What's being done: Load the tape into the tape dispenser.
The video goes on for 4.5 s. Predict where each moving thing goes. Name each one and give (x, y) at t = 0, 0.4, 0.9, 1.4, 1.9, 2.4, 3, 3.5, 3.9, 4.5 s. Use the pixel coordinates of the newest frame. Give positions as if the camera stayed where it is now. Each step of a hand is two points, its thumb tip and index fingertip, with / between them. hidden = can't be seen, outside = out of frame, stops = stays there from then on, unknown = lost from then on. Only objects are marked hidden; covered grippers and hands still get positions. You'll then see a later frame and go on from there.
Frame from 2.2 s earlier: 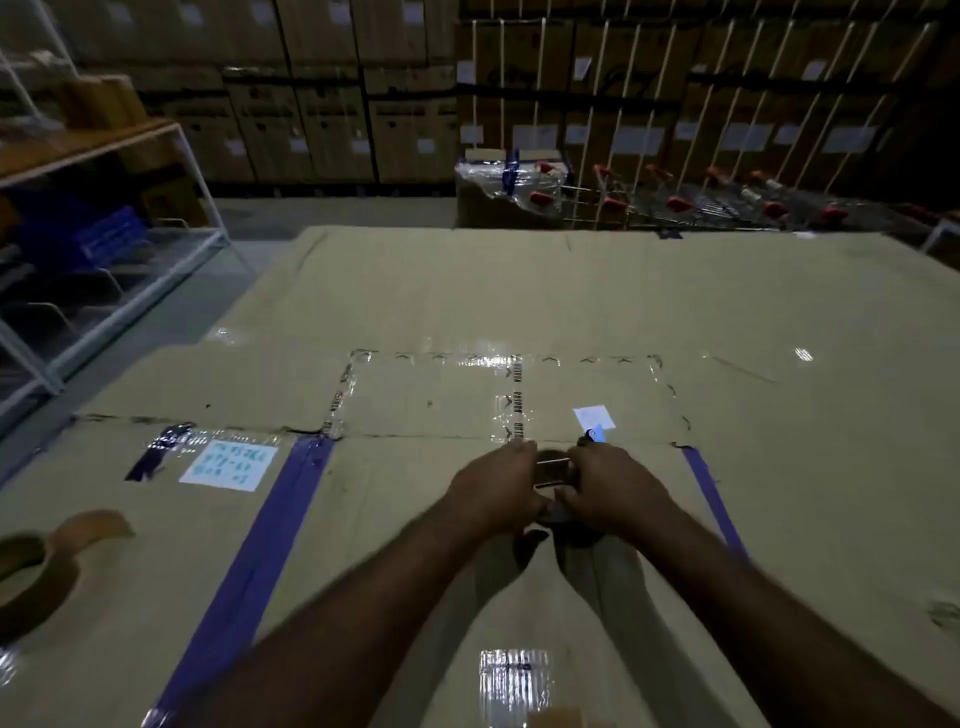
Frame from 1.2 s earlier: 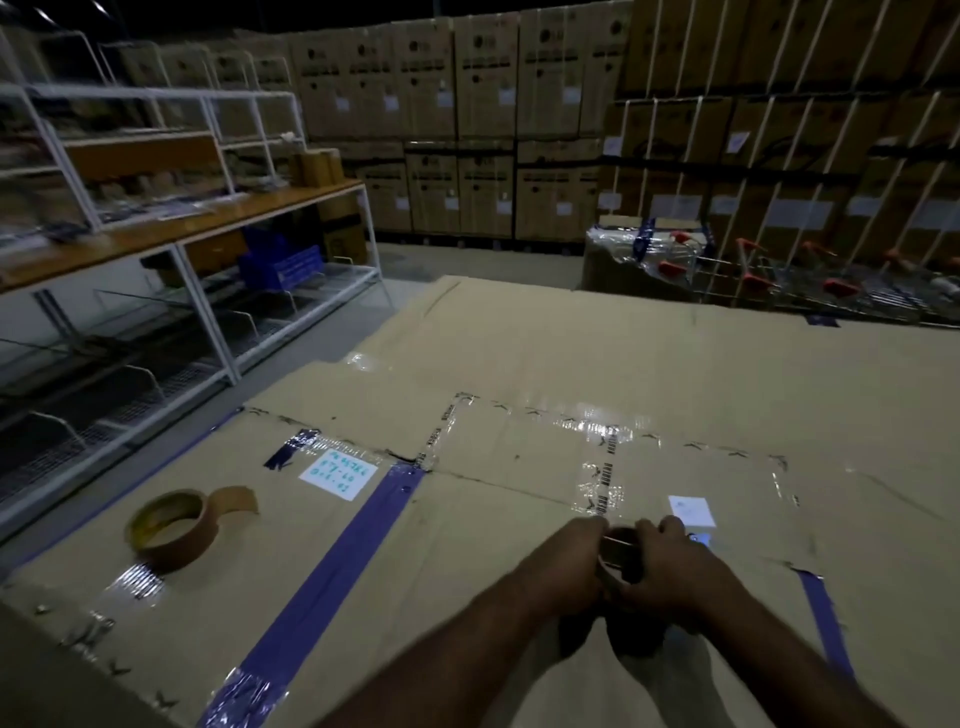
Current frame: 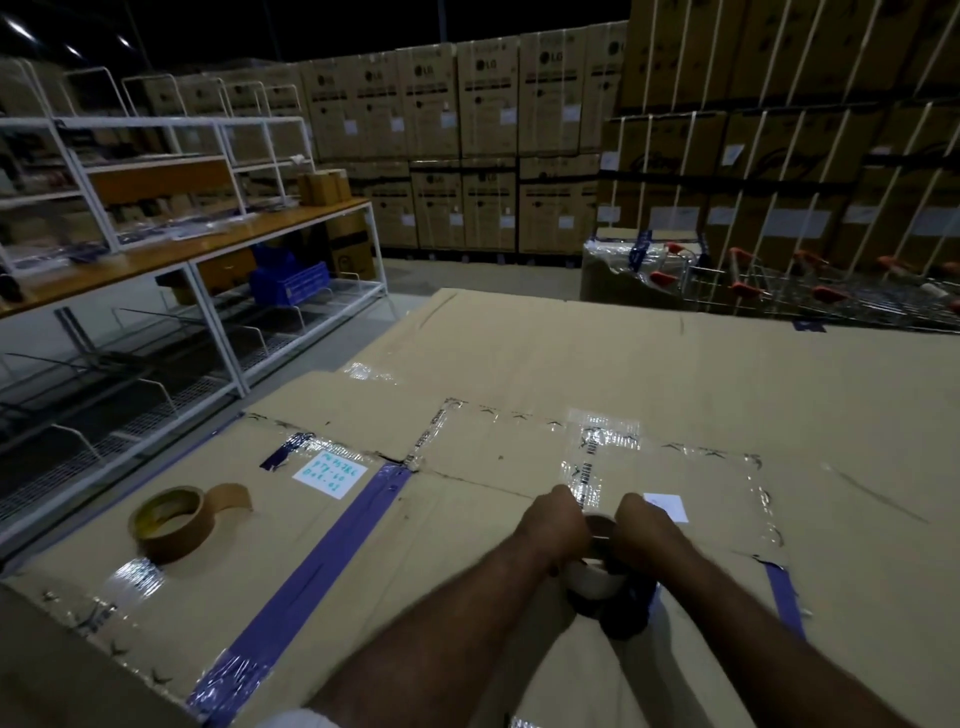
empty cardboard tape core: (597, 542) (602, 518) (409, 436) (283, 476) (270, 460) (276, 465) stops
brown tape roll: (171, 524) (171, 524) (171, 524) (171, 524) (171, 524) (178, 525) (133, 445) (158, 379) (340, 376) (615, 398)
left hand: (585, 537)/(569, 515) (582, 501)/(572, 490) (394, 410)/(397, 409) (263, 457)/(267, 456) (255, 447)/(256, 445) (150, 509)/(144, 504) (90, 415)/(90, 423) (131, 338)/(117, 341) (324, 346)/(311, 352) (601, 354)/(588, 369)
right hand: (610, 536)/(629, 529) (622, 513)/(626, 514) (441, 423)/(440, 431) (310, 455)/(323, 468) (291, 466)/(301, 448) (171, 495)/(185, 482) (140, 405)/(142, 411) (157, 333)/(160, 340) (337, 335)/(334, 336) (630, 365)/(682, 343)

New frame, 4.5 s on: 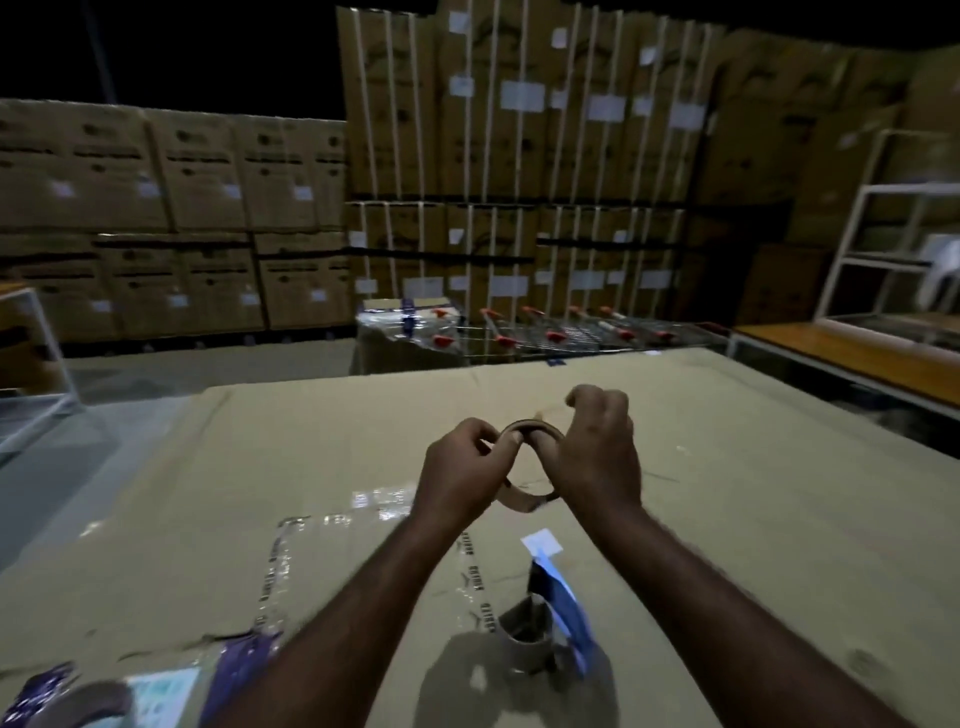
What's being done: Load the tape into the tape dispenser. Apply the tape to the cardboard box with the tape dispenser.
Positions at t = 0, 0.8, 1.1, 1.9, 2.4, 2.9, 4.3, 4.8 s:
blue tape dispenser: (546, 618) (546, 618) (546, 618) (569, 650) (591, 643) (582, 639) (576, 627) (573, 627)
brown tape roll: (528, 465) (591, 557) (564, 549) (545, 609) (597, 606) (627, 650) (623, 646) (621, 657)
left hand: (517, 430)/(504, 446) (559, 522)/(592, 476) (531, 511)/(535, 502) (502, 551)/(510, 538) (534, 565)/(538, 556) (539, 602)/(550, 598) (522, 570)/(529, 571) (521, 573)/(528, 574)
right hand: (535, 432)/(569, 404) (571, 524)/(567, 509) (560, 527)/(556, 514) (555, 598)/(551, 605) (607, 581)/(596, 580) (629, 617)/(617, 612) (596, 600)/(588, 571) (587, 648)/(591, 632)

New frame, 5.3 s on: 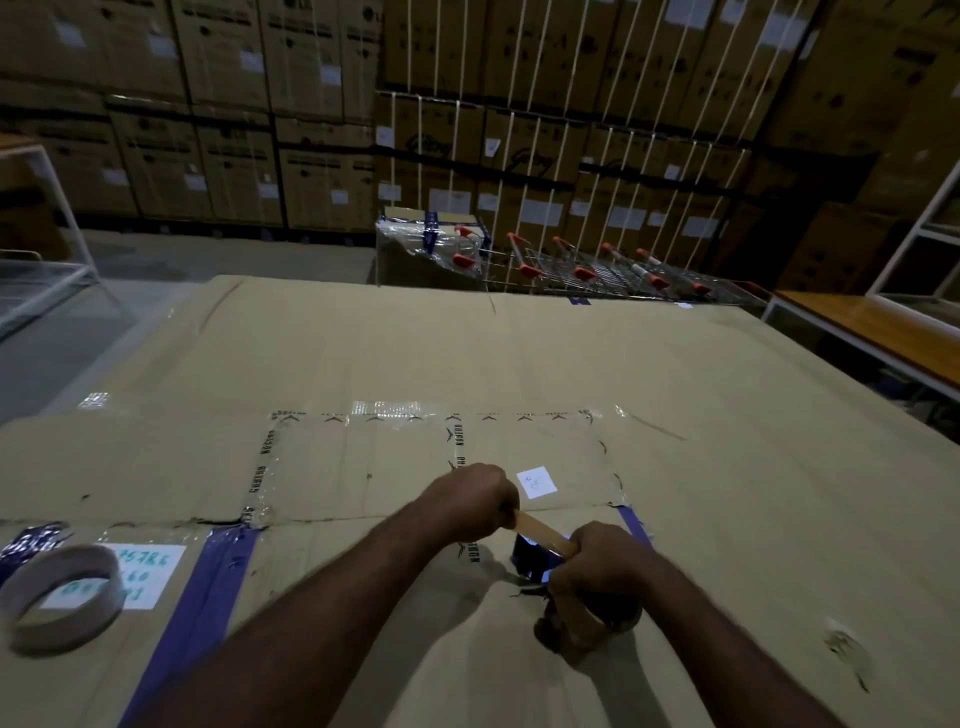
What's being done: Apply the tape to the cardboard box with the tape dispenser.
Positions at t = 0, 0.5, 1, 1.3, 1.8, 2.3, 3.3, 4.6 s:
left hand: (508, 514)/(514, 512) (506, 515)/(513, 512) (490, 527)/(504, 528) (499, 515)/(507, 513) (493, 521)/(507, 516) (488, 515)/(503, 517) (484, 548)/(487, 541) (496, 539)/(490, 535)
right hand: (553, 582)/(564, 573) (552, 529)/(584, 542) (556, 528)/(565, 517) (556, 527)/(565, 513) (557, 523)/(565, 509) (551, 531)/(564, 516) (545, 538)/(560, 533) (550, 547)/(573, 542)

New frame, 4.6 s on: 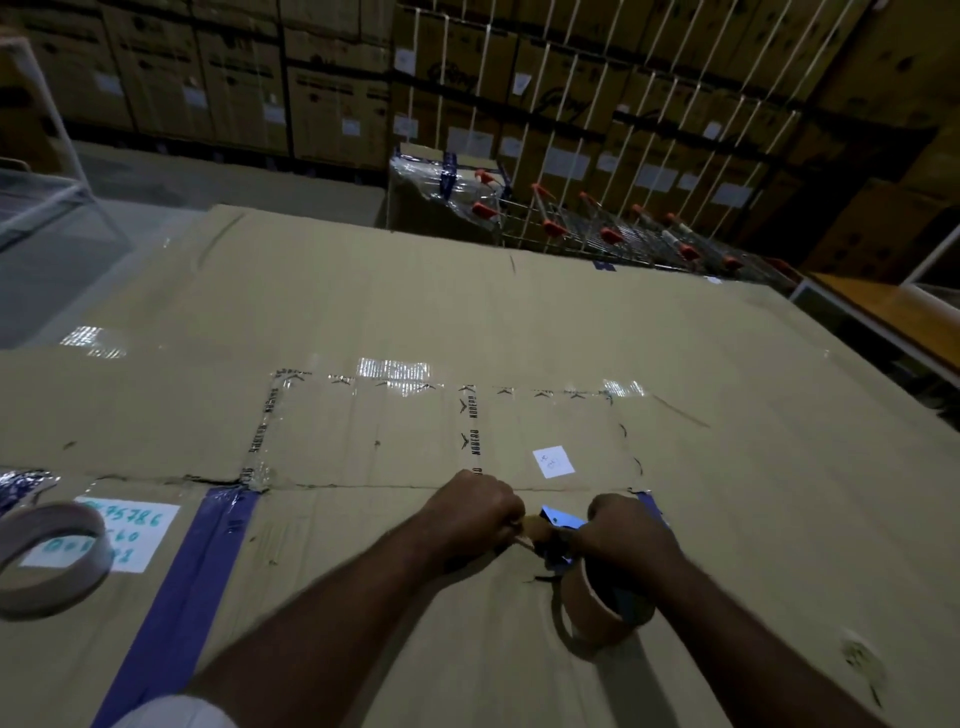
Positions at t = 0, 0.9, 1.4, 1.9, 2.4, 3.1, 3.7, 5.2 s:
brown tape roll: (605, 600) (590, 609) (592, 610) (599, 614) (605, 612) (590, 596) (585, 591) (574, 608)
left hand: (512, 524)/(504, 518) (539, 537)/(537, 481) (534, 554)/(522, 530) (530, 543)/(523, 525) (534, 540)/(525, 524) (514, 548)/(511, 529) (519, 541)/(528, 517) (509, 545)/(508, 522)
right hand: (570, 539)/(594, 535) (541, 552)/(571, 537) (540, 546)/(576, 529) (557, 551)/(565, 500) (564, 548)/(570, 484) (555, 602)/(588, 519) (536, 586)/(586, 521) (556, 539)/(572, 544)

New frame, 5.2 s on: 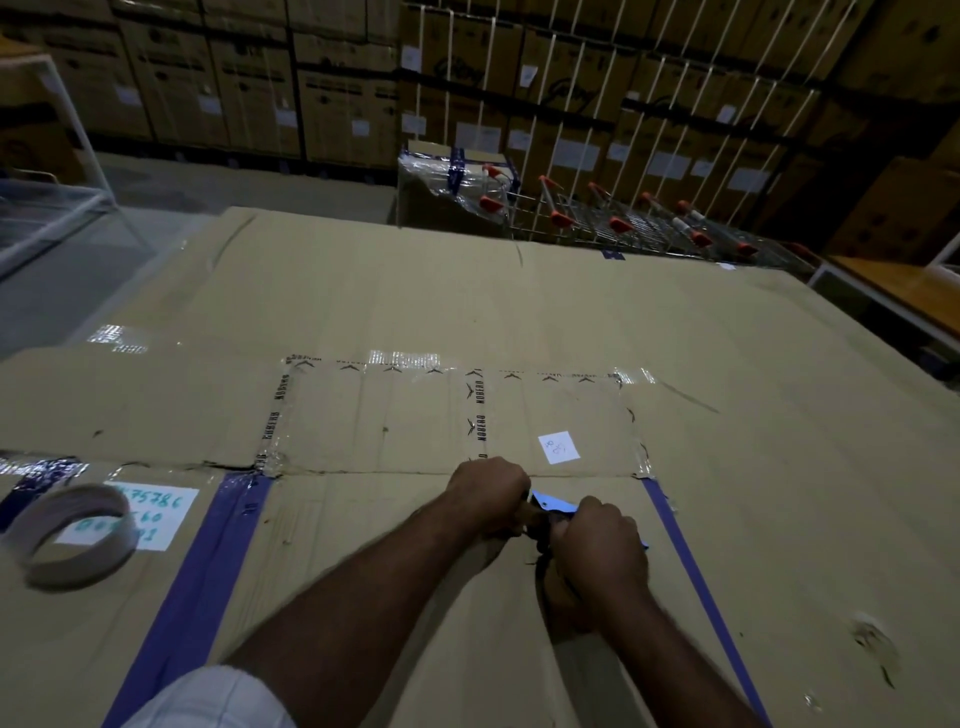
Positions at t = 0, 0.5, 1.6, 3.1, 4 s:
blue tape dispenser: (558, 519) (567, 526) (572, 533) (591, 544) (547, 616)
brown tape roll: (578, 585) (590, 588) (588, 583) (615, 609) (546, 659)
left hand: (514, 525)/(512, 504) (518, 516)/(531, 500) (491, 505)/(491, 486) (499, 463)/(483, 540) (517, 516)/(521, 499)
right hand: (559, 519)/(575, 524) (558, 522)/(578, 525) (598, 547)/(605, 526) (605, 584)/(607, 544) (517, 701)/(578, 581)

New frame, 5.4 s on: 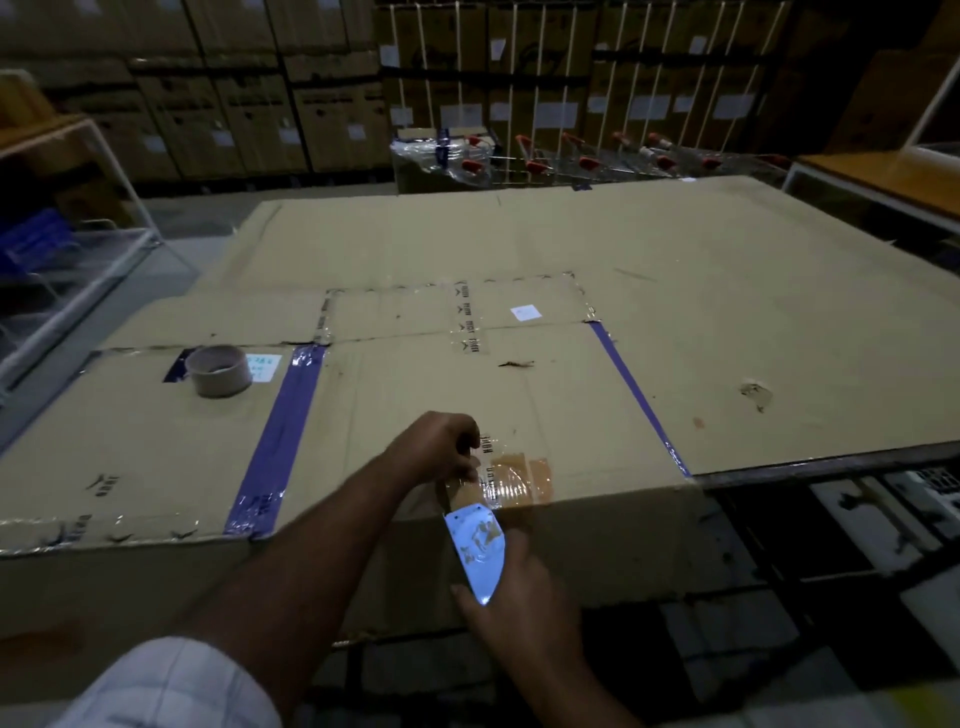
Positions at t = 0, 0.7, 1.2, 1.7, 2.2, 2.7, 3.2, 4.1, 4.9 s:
blue tape dispenser: (478, 551) (506, 549) (505, 550) (510, 567) (517, 591) (521, 605) (516, 592) (509, 567) hidden
left hand: (472, 475)/(473, 449) (507, 469)/(507, 447) (506, 471)/(499, 475) (502, 482)/(508, 463) (504, 482)/(511, 462) (507, 486)/(512, 457) (507, 496)/(509, 457) stops
right hand: (451, 584)/(490, 545) (473, 570)/(532, 528) (471, 570)/(526, 499) (492, 597)/(527, 520) (502, 626)/(537, 543) (508, 644)/(536, 554) (506, 636)/(535, 550) (503, 600)/(511, 579) unknown

